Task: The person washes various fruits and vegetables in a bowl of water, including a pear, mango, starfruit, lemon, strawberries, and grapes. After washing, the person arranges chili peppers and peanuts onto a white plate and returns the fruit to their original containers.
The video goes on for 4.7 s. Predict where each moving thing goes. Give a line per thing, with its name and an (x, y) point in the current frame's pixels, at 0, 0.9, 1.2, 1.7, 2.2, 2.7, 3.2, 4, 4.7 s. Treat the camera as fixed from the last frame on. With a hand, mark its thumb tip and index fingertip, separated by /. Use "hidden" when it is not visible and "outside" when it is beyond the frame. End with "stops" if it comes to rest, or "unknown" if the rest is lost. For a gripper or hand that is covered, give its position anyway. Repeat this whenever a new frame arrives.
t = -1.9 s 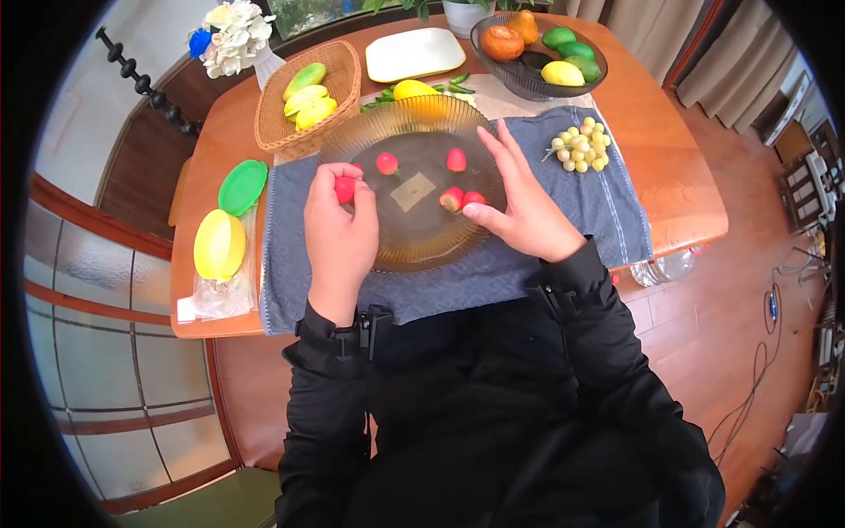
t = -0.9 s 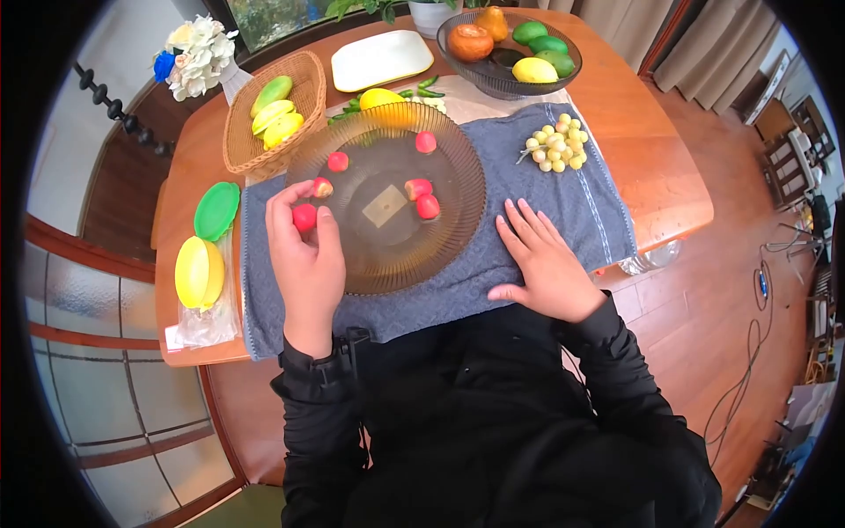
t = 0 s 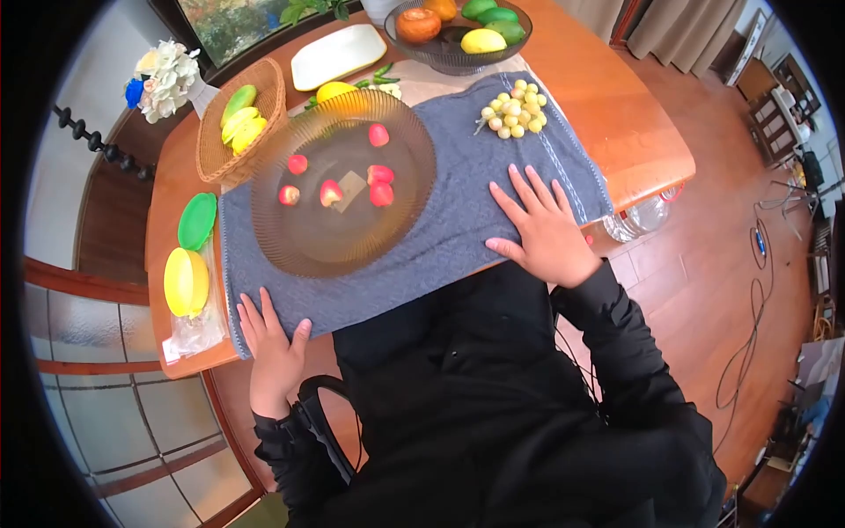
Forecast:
blue-gray towel: (407, 219) (399, 197) (395, 195) (388, 187) (386, 195) stops
right hand: (489, 244)/(495, 186) (472, 200)/(472, 151) (470, 195)/(469, 148) (485, 208)/(490, 149) (493, 229)/(500, 181) (496, 224)/(495, 181) (505, 209)/(495, 177) (509, 214)/(496, 180) (513, 215)/(501, 181)

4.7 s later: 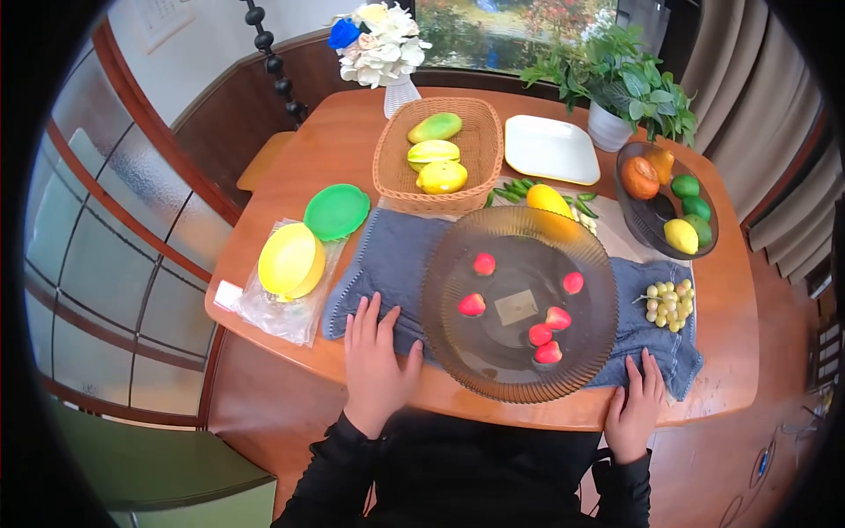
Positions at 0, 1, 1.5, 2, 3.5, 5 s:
left hand: (415, 346)/(394, 309) (409, 347)/(396, 309) (412, 342)/(394, 308) (413, 344)/(394, 311) (580, 477)/(557, 494) (581, 449)/(568, 416)
right hand: (623, 393)/(631, 362) (637, 374)/(660, 340) (529, 367)/(525, 357) (503, 356)/(527, 341) (597, 217)/(586, 217) (589, 240)/(576, 246)

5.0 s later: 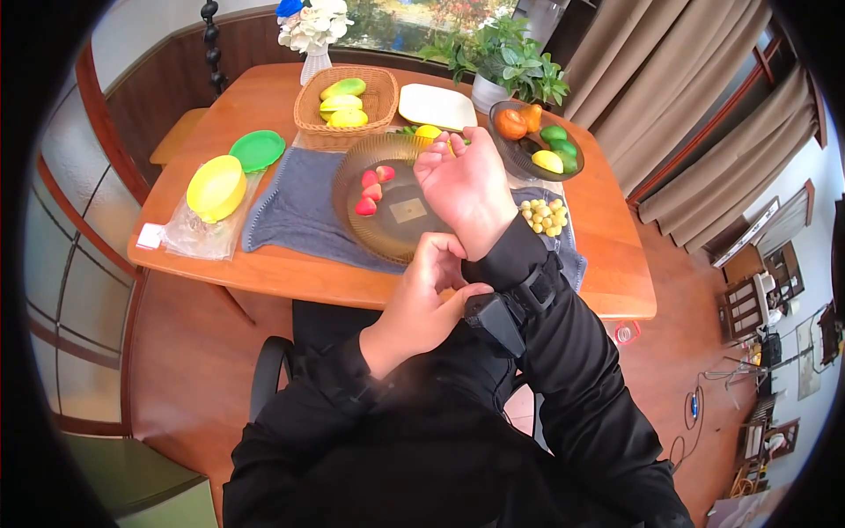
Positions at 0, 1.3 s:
left hand: (481, 284)/(461, 246) (504, 321)/(513, 301)
right hand: (458, 126)/(449, 134) (487, 139)/(482, 147)

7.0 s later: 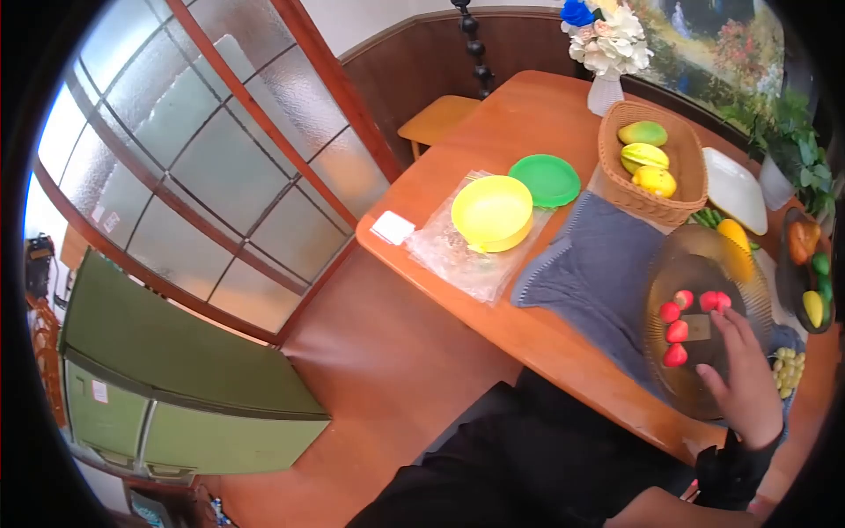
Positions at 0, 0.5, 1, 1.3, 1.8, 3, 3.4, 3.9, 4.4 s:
red strawberry: (709, 301) (709, 301) (704, 314) (701, 321) (708, 316) hidden hidden hidden hidden
right hand: (706, 377)/(718, 314) (701, 344)/(710, 297) (691, 364)/(698, 328) (690, 362)/(699, 324) (690, 356)/(696, 327) (716, 352)/(723, 359) (725, 351)/(726, 339) stops

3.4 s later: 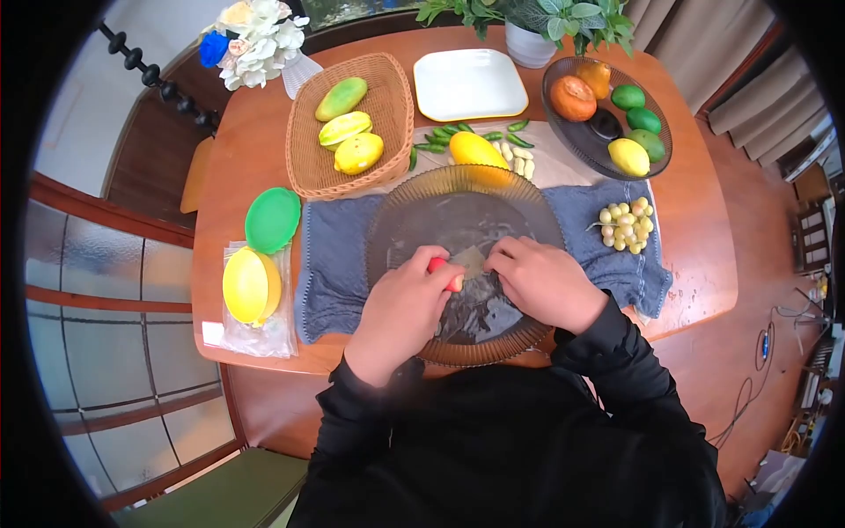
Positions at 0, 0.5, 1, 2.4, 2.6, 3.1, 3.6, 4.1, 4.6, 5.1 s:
red strawberry: (453, 281) (448, 295) (450, 289) (446, 288) (449, 291) (450, 298) (452, 293) (424, 251) (449, 250) (454, 256)
left hand: (448, 295)/(455, 275) (452, 309)/(451, 283) (454, 291)/(453, 285) (455, 303)/(461, 283) (454, 307)/(462, 279) (451, 313)/(458, 289) (463, 305)/(456, 283) (451, 257)/(454, 243) (462, 242)/(481, 248) (468, 251)/(479, 257)
right hand: (505, 280)/(498, 270) (503, 282)/(501, 271) (503, 278)/(502, 268) (500, 276)/(501, 265) (499, 274)/(501, 262) (499, 277)/(497, 262) (500, 277)/(497, 262) (499, 289)/(483, 261) (483, 313)/(494, 288) (491, 299)/(500, 278)

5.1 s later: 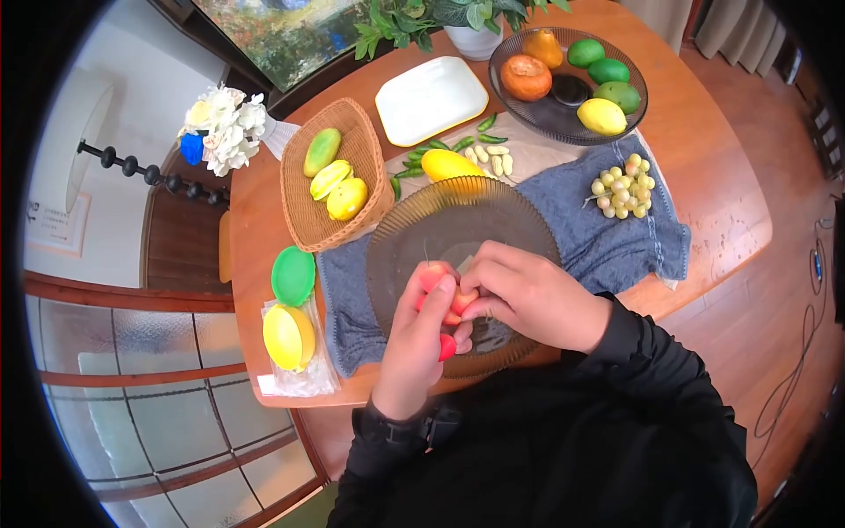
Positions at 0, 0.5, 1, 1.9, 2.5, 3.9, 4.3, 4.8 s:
red strawberry: (434, 277) (453, 292) (446, 298) (246, 318) (279, 317) hidden hidden hidden
left hand: (439, 273)/(455, 274) (475, 297)/(465, 287) (452, 295)/(431, 274) (256, 314)/(249, 312) (286, 325)/(269, 320) (275, 331)/(265, 325) (267, 327)/(258, 336) (275, 327)/(269, 332)
right hand: (468, 313)/(470, 292) (477, 324)/(472, 270) (492, 308)/(476, 253) (505, 299)/(488, 266) (508, 301)/(492, 273) stops

